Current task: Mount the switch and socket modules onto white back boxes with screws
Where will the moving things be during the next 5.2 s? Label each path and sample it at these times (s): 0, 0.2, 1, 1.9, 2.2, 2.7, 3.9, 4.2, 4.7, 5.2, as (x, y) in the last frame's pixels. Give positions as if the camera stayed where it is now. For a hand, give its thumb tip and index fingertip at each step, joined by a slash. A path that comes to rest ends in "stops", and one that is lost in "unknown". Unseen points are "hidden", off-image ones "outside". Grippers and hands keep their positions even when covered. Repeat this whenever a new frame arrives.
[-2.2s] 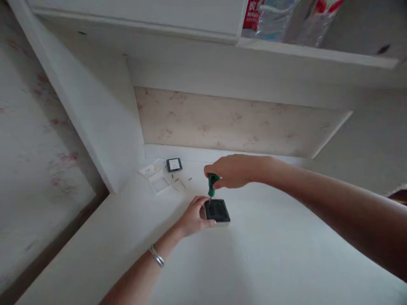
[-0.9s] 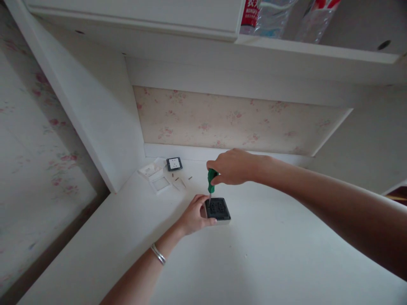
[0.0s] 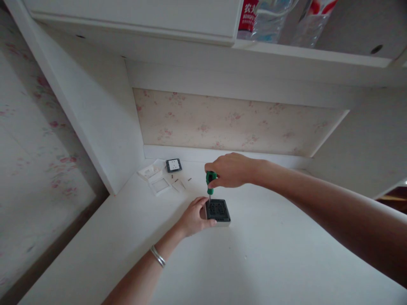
green-handled screwdriver: (210, 187) (212, 187) (212, 189) (213, 190) (211, 190) (214, 191) (282, 240) (280, 242) (279, 242) (242, 195)
small metal screw: (189, 180) (189, 180) (189, 180) (189, 180) (189, 180) (189, 180) (195, 178) (197, 180) (201, 182) (198, 196)
left hand: (215, 223)/(211, 199) (215, 223)/(211, 199) (216, 223)/(212, 199) (216, 224)/(213, 200) (217, 224)/(212, 199) (217, 224)/(213, 199) (193, 179)/(190, 181) (191, 179)/(191, 181) (197, 182)/(199, 182) (198, 194)/(198, 196)
right hand: (210, 187)/(211, 175) (208, 184)/(216, 173) (205, 185)/(214, 172) (208, 186)/(219, 174) (211, 189)/(213, 175) (205, 184)/(220, 175) (307, 246)/(300, 250) (306, 248)/(298, 250) (305, 247)/(298, 251) (264, 192)/(260, 198)

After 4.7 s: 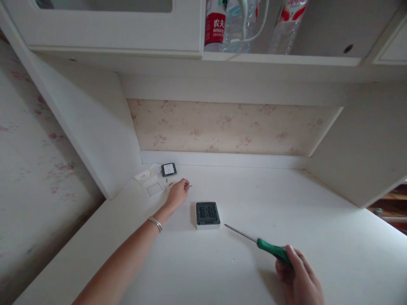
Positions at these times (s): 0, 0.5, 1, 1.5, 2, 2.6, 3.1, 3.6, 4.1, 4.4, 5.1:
green-handled screwdriver: (263, 244) (225, 197) (218, 203) (220, 201) (219, 202) (219, 202) (219, 203) (219, 203) (218, 207) (221, 209) (217, 206)
small metal screw: (190, 186) (183, 199) (187, 205) (179, 238) (181, 227) (178, 217) (170, 214) (176, 210) (183, 206) stops
left hand: (188, 186)/(190, 185) (184, 197)/(186, 199) (188, 204)/(190, 204) (179, 256)/(191, 236) (179, 228)/(184, 229) (179, 218)/(181, 221) (168, 216)/(174, 217) (173, 211)/(175, 213) (184, 207)/(186, 200) (186, 207)/(188, 198) (187, 209)/(189, 199)
right hand: (287, 249)/(283, 253) (244, 193)/(243, 200) (234, 199)/(233, 205) (237, 197)/(235, 205) (236, 197)/(234, 205) (236, 197)/(235, 206) (236, 198)/(234, 206) (236, 198)/(235, 206) (235, 199)/(234, 204) (239, 200)/(236, 203) (234, 201)/(232, 201)

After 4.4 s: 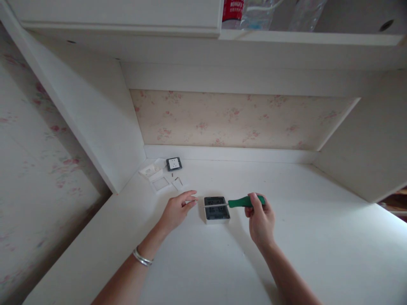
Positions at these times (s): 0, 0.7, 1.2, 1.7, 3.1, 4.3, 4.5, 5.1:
green-handled screwdriver: (233, 203) (229, 201) (228, 202) (228, 201) (222, 206) (226, 201) (233, 198) (244, 186)
small metal screw: (193, 201) (195, 201) (195, 202) (194, 202) (194, 205) (203, 208) (209, 209) (234, 203)
left hand: (196, 201)/(197, 193) (197, 203)/(198, 193) (197, 204)/(198, 193) (196, 204)/(198, 193) (194, 206)/(199, 196) (207, 210)/(208, 198) (213, 211)/(213, 198) (220, 203)/(227, 191)
right hand: (253, 195)/(249, 198) (247, 196)/(245, 196) (245, 197)/(243, 196) (246, 196)/(244, 196) (239, 214)/(241, 196) (235, 201)/(235, 186) (239, 198)/(239, 184) (248, 188)/(247, 176)

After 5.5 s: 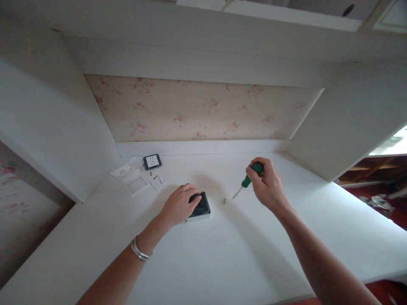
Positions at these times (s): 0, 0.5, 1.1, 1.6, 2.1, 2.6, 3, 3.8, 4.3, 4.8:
green-handled screwdriver: (247, 181) (245, 203) (240, 216) (229, 218) (219, 216) (220, 216) (220, 215) hidden hidden (255, 201)
small metal screw: (225, 202) (225, 202) (227, 217) (216, 217) (207, 221) (209, 217) (210, 213) (212, 204) (204, 197) (202, 198)
left hand: (199, 196)/(202, 195) (195, 208)/(197, 210) (214, 235)/(214, 240) (209, 233)/(209, 238) (206, 230)/(206, 235) (205, 230)/(205, 236) stops
right hand: (249, 170)/(251, 163) (243, 208)/(237, 202) (233, 218)/(229, 218) (222, 218)/(222, 219) (210, 219)/(218, 217) (213, 216)/(215, 215) (215, 213)/(215, 216) (218, 203)/(217, 207) (214, 196)/(210, 198) (216, 197)/(210, 200)

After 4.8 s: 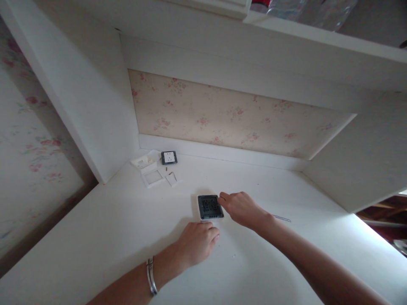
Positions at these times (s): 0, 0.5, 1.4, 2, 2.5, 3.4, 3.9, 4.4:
green-handled screwdriver: (275, 216) (260, 205) (236, 188) (240, 191) (235, 189) (233, 190) (230, 189) (226, 185)
left hand: (218, 237)/(215, 241) (218, 237)/(215, 240) (218, 237)/(217, 239) (209, 214)/(205, 202) (208, 219)/(202, 195) stops
right hand: (232, 204)/(225, 206) (223, 202)/(222, 205) (226, 190)/(225, 183) (251, 162)/(251, 178) (243, 162)/(243, 177) (240, 164)/(240, 180) (233, 166)/(232, 178) (227, 176)/(219, 167)

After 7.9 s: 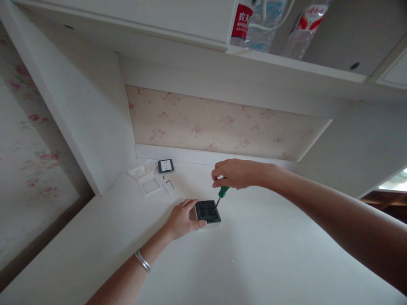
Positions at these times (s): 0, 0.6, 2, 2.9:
green-handled screwdriver: (223, 192) (218, 189) stops
right hand: (214, 187)/(216, 183) (222, 193)/(210, 178) (217, 191)/(213, 177) (222, 188)/(217, 180)

